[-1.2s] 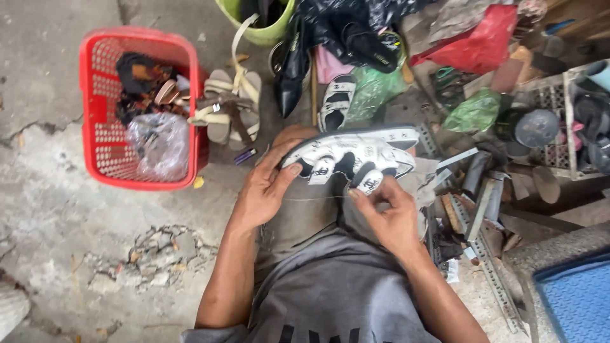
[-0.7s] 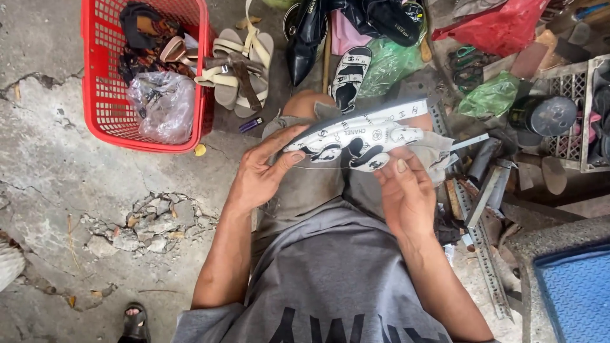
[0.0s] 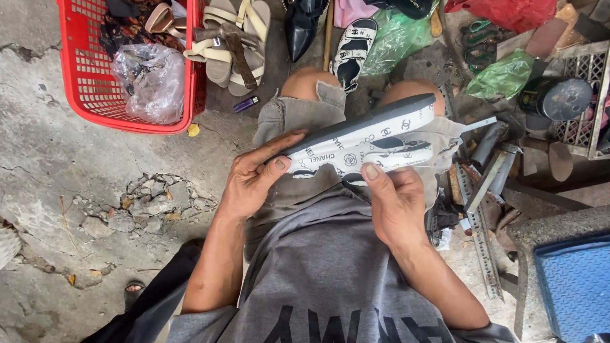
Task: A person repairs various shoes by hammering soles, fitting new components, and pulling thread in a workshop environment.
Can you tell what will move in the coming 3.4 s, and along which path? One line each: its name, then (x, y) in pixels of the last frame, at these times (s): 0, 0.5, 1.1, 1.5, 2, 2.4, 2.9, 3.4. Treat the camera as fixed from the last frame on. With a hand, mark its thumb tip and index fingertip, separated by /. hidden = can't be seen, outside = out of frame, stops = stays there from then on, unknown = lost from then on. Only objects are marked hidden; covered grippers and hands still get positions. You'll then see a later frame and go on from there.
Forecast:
white patterned sandal with black sole: (360, 143) (378, 145) (370, 160) (375, 139) (400, 157) (395, 167) (388, 188) (386, 193)
left hand: (291, 160)/(301, 136) (323, 199)/(322, 131) (329, 174)/(335, 138) (317, 176)/(320, 147) (340, 207)/(337, 147) (322, 187)/(334, 142) (328, 191)/(360, 170) (354, 214)/(371, 176)
right hand: (368, 171)/(368, 177) (403, 179)/(402, 151) (357, 189)/(380, 139) (371, 162)/(388, 139) (363, 217)/(373, 193) (330, 201)/(350, 187) (368, 202)/(411, 163) (391, 211)/(423, 186)

